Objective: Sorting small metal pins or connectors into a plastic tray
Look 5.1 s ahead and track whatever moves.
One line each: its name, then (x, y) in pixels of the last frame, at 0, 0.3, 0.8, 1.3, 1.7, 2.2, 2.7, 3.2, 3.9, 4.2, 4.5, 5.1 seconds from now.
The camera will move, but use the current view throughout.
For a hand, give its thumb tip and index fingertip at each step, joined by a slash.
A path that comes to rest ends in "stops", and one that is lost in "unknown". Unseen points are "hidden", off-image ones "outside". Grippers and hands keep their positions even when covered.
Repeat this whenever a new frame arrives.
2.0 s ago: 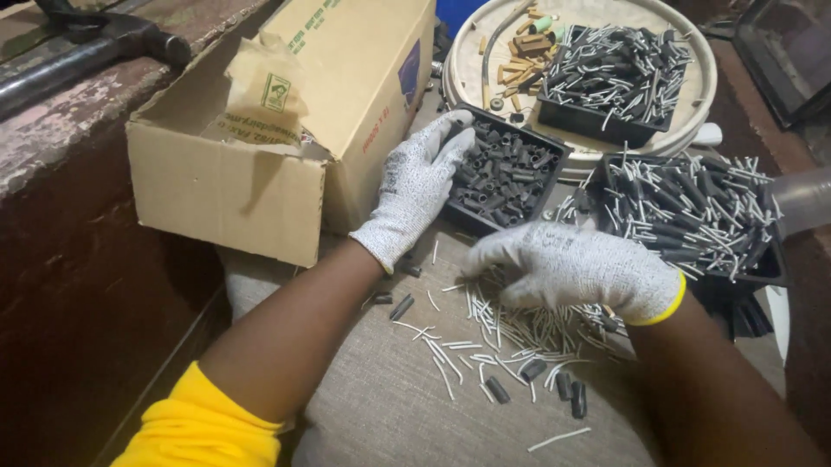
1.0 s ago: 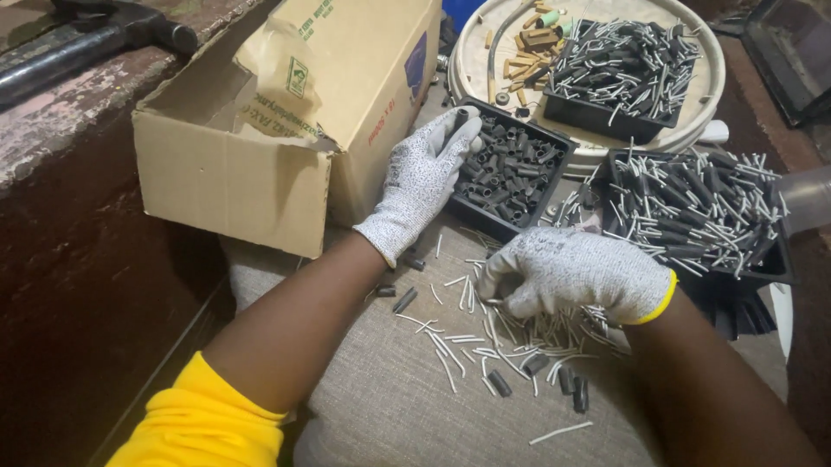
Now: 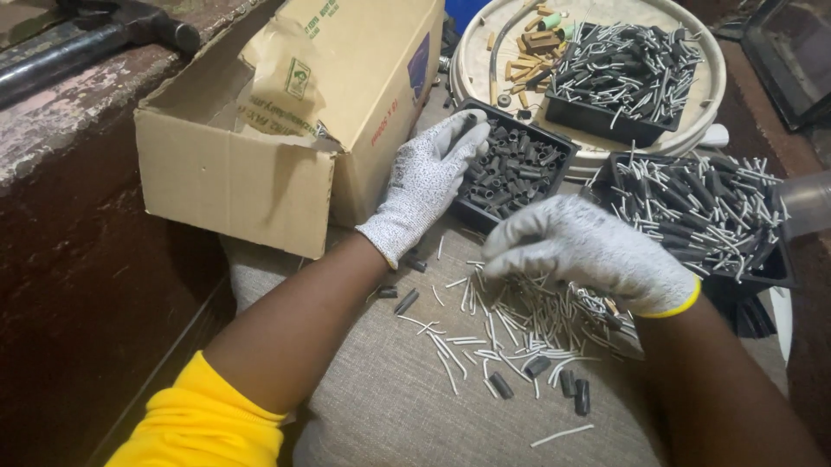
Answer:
black rubber sleeve: (469, 125) (492, 151) (498, 161) (496, 170) (493, 170) (510, 168) (506, 162) (502, 161) (502, 162) (505, 165) stops
left hand: (488, 135)/(479, 116) (499, 160)/(509, 131) (499, 170)/(513, 136) (491, 181)/(508, 147) (489, 181)/(504, 146) (500, 177)/(522, 141) (490, 173)/(510, 140) (492, 173)/(507, 139) (493, 174)/(508, 141) (491, 172)/(510, 141) stops
right hand: (492, 274)/(483, 270) (566, 171)/(545, 126) (527, 175)/(527, 151) (530, 178)/(535, 175) (539, 187)/(536, 186) (514, 194)/(506, 179) (516, 243)/(513, 240) (548, 288)/(517, 284) (550, 176)/(548, 151) (543, 174)/(546, 146) (542, 177)/(537, 158) (504, 179)/(505, 167)

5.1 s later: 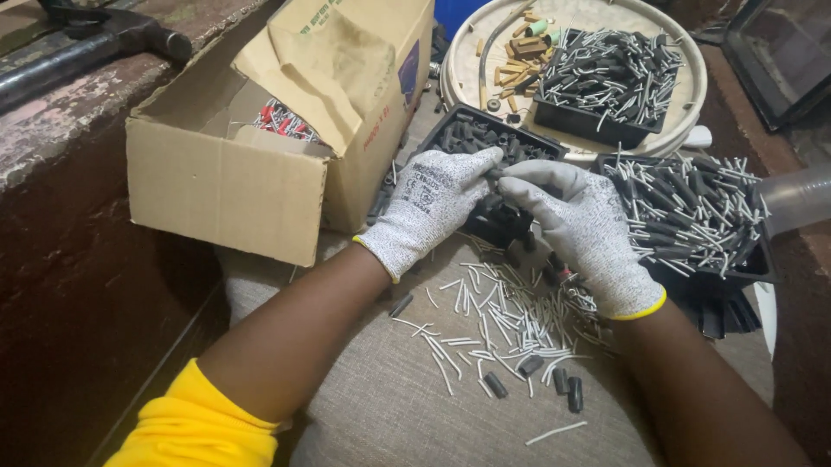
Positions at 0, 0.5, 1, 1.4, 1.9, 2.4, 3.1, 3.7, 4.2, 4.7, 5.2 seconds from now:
black rubber sleeve: (495, 173) (494, 173) (489, 167) (491, 169) (490, 169) (491, 171) (493, 172) (495, 186) (506, 202) (498, 187) (497, 190)
thin white metal pin: hidden hidden hidden hidden hidden hidden (544, 169) (513, 194) (516, 209) (519, 193) (515, 193)
left hand: (483, 180)/(505, 148) (487, 182)/(505, 153) (486, 175)/(497, 148) (484, 177)/(499, 151) (486, 176)/(499, 152) (485, 176)/(498, 153) (483, 185)/(497, 156) (490, 190)/(504, 163) (498, 204)/(516, 185) (493, 193)/(510, 166) (492, 194)/(505, 175)
right hand: (495, 182)/(495, 170) (526, 163)/(507, 164) (519, 297)/(514, 285) (523, 287)/(505, 277) (518, 309)/(471, 298) (513, 315)/(500, 304) (553, 185)/(550, 163) (516, 215)/(525, 189) (508, 227)/(525, 211) (537, 208)/(539, 183) (522, 208)/(530, 190)

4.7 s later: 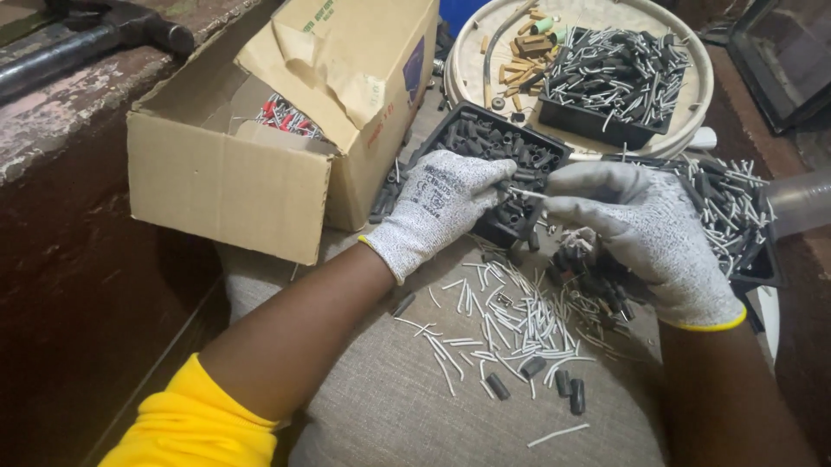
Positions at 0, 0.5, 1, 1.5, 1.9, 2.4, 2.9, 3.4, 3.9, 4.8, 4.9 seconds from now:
black rubber sleeve: hidden hidden hidden hidden hidden hidden hidden hidden hidden (471, 126) (459, 148)
left hand: (499, 193)/(516, 165) (498, 194)/(511, 175) (511, 200)/(512, 191) (499, 191)/(509, 172) (495, 190)/(515, 160) (522, 177)/(514, 120) (514, 169)/(506, 132) (471, 125)/(465, 100) (443, 104)/(435, 82) (487, 161)/(476, 108) (490, 172)/(486, 117)
right hand: (546, 210)/(548, 184) (531, 209)/(538, 191) (513, 208)/(530, 197) (517, 207)/(525, 188) (511, 208)/(525, 163) (702, 153)/(717, 131) (751, 157)/(757, 159) outside/(825, 122) (460, 189)/(436, 169) (459, 127)/(468, 109) (442, 144)/(456, 127)

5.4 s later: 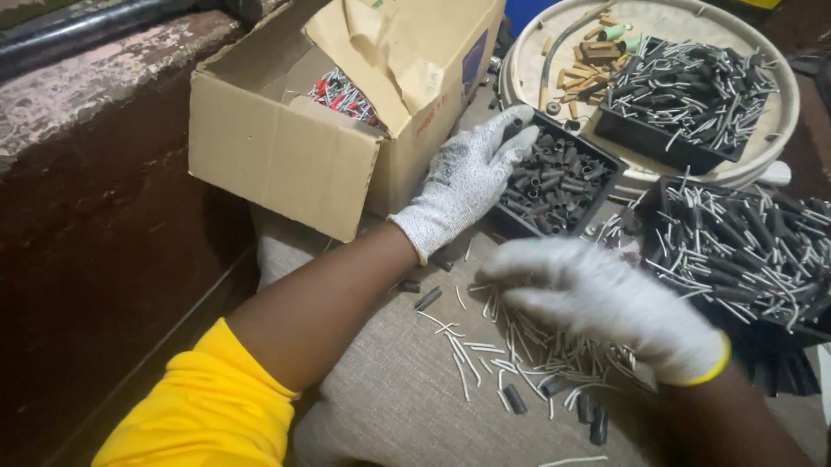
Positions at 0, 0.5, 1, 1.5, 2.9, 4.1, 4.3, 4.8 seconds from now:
black rubber sleeve: (515, 130) (550, 169) (558, 179) (561, 184) (557, 187) (540, 164) (543, 165) (549, 175)
left hand: (532, 132)/(530, 113) (558, 181)/(568, 144) (560, 188)/(577, 158) (560, 195)/(574, 166) (557, 197)/(578, 161) (531, 180)/(553, 140) (534, 177)/(551, 144) (537, 185)/(559, 154)
right hand: (503, 296)/(472, 280) (508, 323)/(480, 297) (599, 171)/(622, 139) (589, 190)/(596, 167) (564, 197)/(576, 182) (507, 291)/(503, 283) (477, 312)/(464, 295) (552, 246)/(540, 222)

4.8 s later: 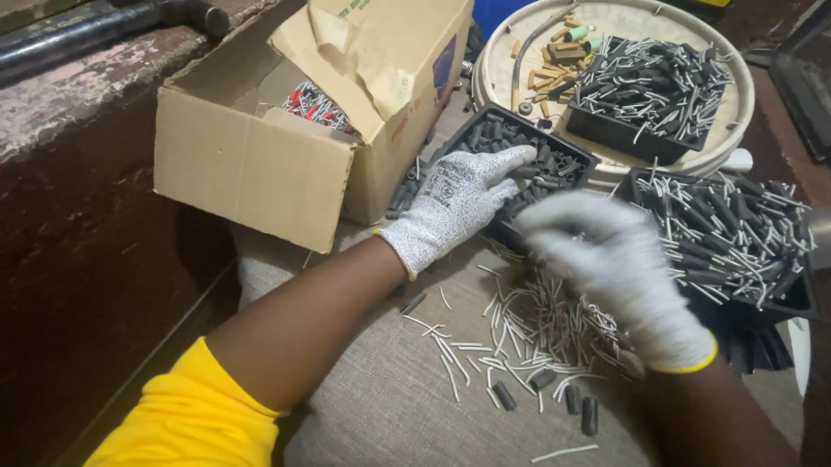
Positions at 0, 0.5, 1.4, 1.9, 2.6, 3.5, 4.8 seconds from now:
right hand: (531, 241)/(518, 219) (557, 186)/(557, 170) (534, 207)/(555, 150) (491, 279)/(483, 263) (558, 206)/(555, 188) (519, 215)/(544, 155) (464, 279)/(464, 267)

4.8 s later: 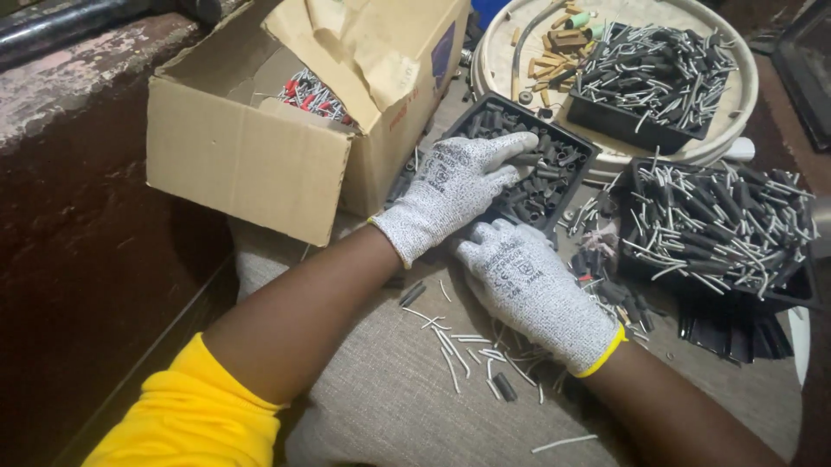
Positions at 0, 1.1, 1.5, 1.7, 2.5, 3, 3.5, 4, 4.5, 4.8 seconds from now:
black rubber sleeve: (526, 158) (529, 167) (534, 171) (536, 174) (543, 179) (540, 180) (543, 180) (544, 167) (528, 162) (554, 185)
thin white metal pin: hidden (605, 157) (558, 174) (556, 175) (562, 182) (563, 184) hidden hidden hidden hidden
left hand: (527, 169)/(538, 142) (524, 178)/(544, 145) (528, 182)/(548, 150) (531, 184)/(549, 151) (535, 191)/(559, 160) (538, 191)/(569, 163) (536, 190)/(569, 163) (526, 180)/(556, 143) (517, 174)/(541, 138) (539, 191)/(571, 153)
right hand: (465, 272)/(465, 260) (604, 168)/(613, 162) (576, 178)/(581, 168) (575, 187)/(577, 177) (585, 188)/(593, 180) (589, 196)/(588, 188) (574, 188)/(571, 197) (569, 187)/(571, 166) (515, 206)/(552, 155) (563, 203)/(568, 172)

